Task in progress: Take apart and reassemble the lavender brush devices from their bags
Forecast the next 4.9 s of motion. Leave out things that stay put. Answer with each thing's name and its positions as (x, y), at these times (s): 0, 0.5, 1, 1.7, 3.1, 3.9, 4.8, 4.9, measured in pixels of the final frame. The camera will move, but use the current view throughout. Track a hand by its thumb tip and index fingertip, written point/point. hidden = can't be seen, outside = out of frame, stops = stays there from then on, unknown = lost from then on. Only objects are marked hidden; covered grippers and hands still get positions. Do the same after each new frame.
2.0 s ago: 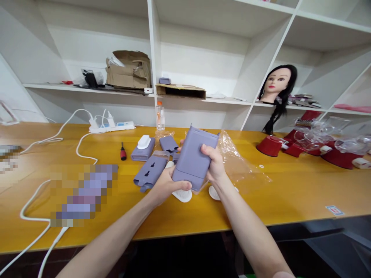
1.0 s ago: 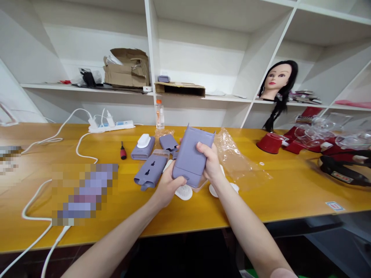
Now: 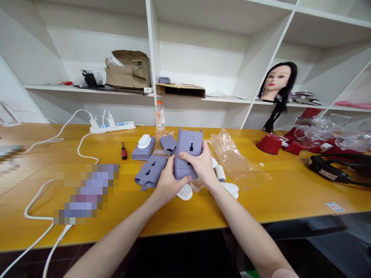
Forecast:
lavender brush device housing with keyhole slots: (188, 154) (188, 155) (189, 156) (188, 154) (193, 147) (192, 150) (189, 152) (184, 150)
left hand: (191, 175)/(182, 156) (189, 177)/(185, 161) (193, 181)/(190, 169) (193, 178)/(187, 167) (186, 171)/(179, 153) (186, 173)/(179, 154) (185, 172)/(180, 152) (181, 167)/(178, 150)
right hand: (181, 153)/(193, 138) (194, 146)/(190, 142) (190, 149)/(191, 144) (188, 151)/(186, 147) (185, 141)/(204, 123) (182, 154)/(185, 141) (179, 148)/(190, 137) (178, 146)/(189, 134)

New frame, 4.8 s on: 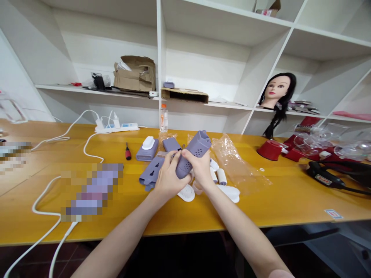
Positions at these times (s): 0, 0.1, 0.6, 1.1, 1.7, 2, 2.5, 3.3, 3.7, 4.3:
lavender brush device housing with keyhole slots: (193, 154) (188, 153) (177, 146) (176, 146) (173, 146) (172, 146) (175, 145) (175, 146) (176, 147) (183, 151)
left hand: (188, 173)/(184, 154) (185, 169)/(182, 152) (176, 163)/(175, 155) (173, 163)/(173, 152) (174, 162)/(171, 149) (176, 166)/(171, 150) (178, 164)/(172, 151) (184, 165)/(177, 151) (184, 167)/(177, 154) (188, 169)/(182, 155)
right hand: (185, 151)/(194, 140) (184, 149)/(194, 138) (180, 168)/(179, 154) (175, 172)/(176, 162) (177, 169)/(179, 160) (180, 170)/(179, 158) (182, 163)/(181, 160) (182, 158)/(181, 157) (181, 159)/(183, 161) (192, 149)/(183, 154)

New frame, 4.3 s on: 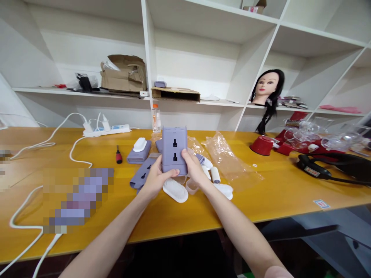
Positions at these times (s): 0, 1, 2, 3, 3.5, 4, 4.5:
lavender brush device housing with keyhole slots: (174, 151) (173, 153) (186, 154) stops
left hand: (179, 169)/(174, 155) (181, 174)/(180, 166) (189, 179)/(184, 169) (188, 175)/(186, 166) (187, 181)/(183, 167) (188, 176)/(182, 168) (187, 176)/(182, 168)
right hand: (183, 149)/(175, 154) (181, 151)/(175, 154) (190, 145)/(186, 146) (186, 147)/(183, 147) (189, 154)/(183, 150) (185, 149)/(185, 147) (189, 146)/(183, 145)

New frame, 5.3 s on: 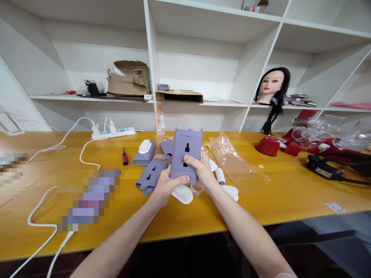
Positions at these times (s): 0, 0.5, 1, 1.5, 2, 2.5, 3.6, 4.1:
lavender brush device housing with keyhole slots: (186, 155) (186, 155) (185, 155) (185, 156) (174, 149) (177, 151) (176, 160) (166, 164)
left hand: (189, 177)/(186, 168) (190, 177)/(186, 165) (184, 178)/(183, 169) (183, 178)/(184, 166) (176, 170)/(173, 161) (175, 169)/(174, 158) (173, 164)/(174, 156) (164, 157)/(173, 153)
right hand: (184, 157)/(184, 150) (185, 155)/(184, 151) (184, 155)/(184, 149) (184, 155)/(183, 150) (182, 161)/(186, 149) (181, 173)/(181, 158) (178, 183)/(179, 173) (171, 189)/(175, 180)

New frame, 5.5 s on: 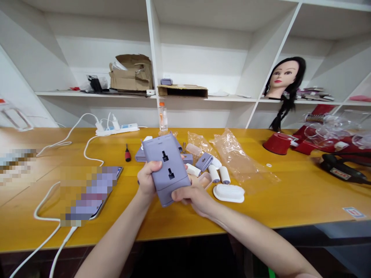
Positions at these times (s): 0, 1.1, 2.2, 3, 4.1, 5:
lavender brush device housing with keyhole slots: (168, 169) (168, 168) (186, 150) (200, 160) (206, 166) (207, 166)
left hand: (162, 163)/(175, 148) (159, 157)/(178, 156) (188, 171)/(183, 157) (188, 174)/(181, 153) (198, 188)/(185, 159) (182, 181)/(189, 162)
right hand: (171, 197)/(180, 191) (174, 195)/(182, 191) (194, 160)/(189, 168) (202, 160)/(204, 150) (214, 167)/(201, 150) (215, 170)/(206, 149)

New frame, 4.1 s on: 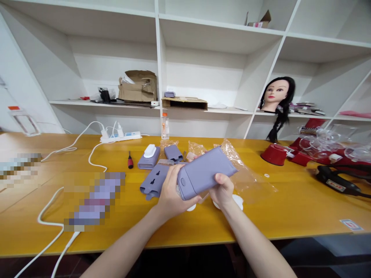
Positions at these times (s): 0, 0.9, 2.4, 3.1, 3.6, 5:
lavender brush device housing with keyhole slots: (205, 173) (206, 173) (197, 169) (198, 172) (199, 171) (192, 180)
left hand: (197, 194)/(186, 166) (182, 187)/(189, 170) (195, 192)/(190, 167) (199, 192)/(195, 172) (201, 197)/(200, 184) unknown
right hand: (212, 174)/(200, 159) (213, 177)/(205, 158) (190, 166)/(204, 155) (202, 160)/(198, 158) (202, 161)/(199, 153) (188, 194)/(183, 170)

